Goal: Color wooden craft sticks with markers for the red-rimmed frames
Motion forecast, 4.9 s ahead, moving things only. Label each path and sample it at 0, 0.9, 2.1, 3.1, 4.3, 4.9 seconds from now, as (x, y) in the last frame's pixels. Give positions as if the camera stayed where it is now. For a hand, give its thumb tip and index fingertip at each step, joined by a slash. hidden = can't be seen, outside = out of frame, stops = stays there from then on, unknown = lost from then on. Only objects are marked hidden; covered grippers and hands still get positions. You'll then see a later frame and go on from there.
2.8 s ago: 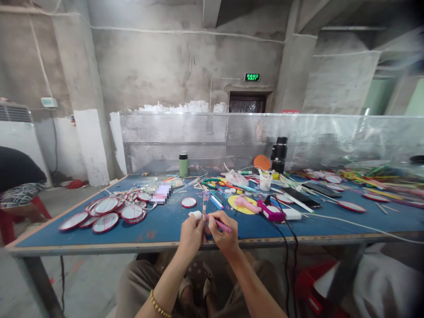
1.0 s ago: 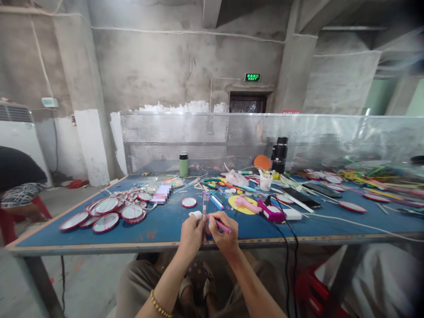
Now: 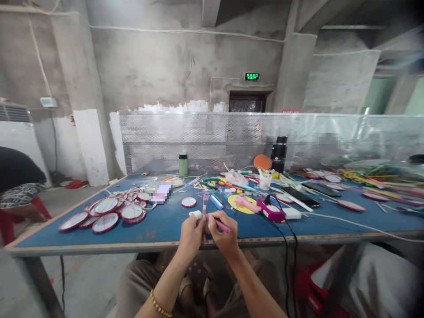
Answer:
pink marker: (221, 225) (220, 225) (221, 225) (222, 223) (225, 222) (224, 212)
right hand: (211, 217)/(208, 221) (211, 217)/(208, 221) (211, 216)/(208, 220) (213, 215)/(210, 219) (214, 213)/(210, 217) (212, 204)/(210, 210)

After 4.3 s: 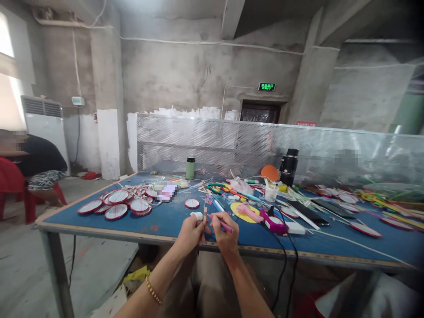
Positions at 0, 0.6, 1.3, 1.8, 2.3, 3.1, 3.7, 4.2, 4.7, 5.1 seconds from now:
pink marker: (224, 225) (225, 216) (218, 218) stops
right hand: (214, 215)/(211, 219) (214, 207)/(211, 212) (210, 212)/(207, 217) stops

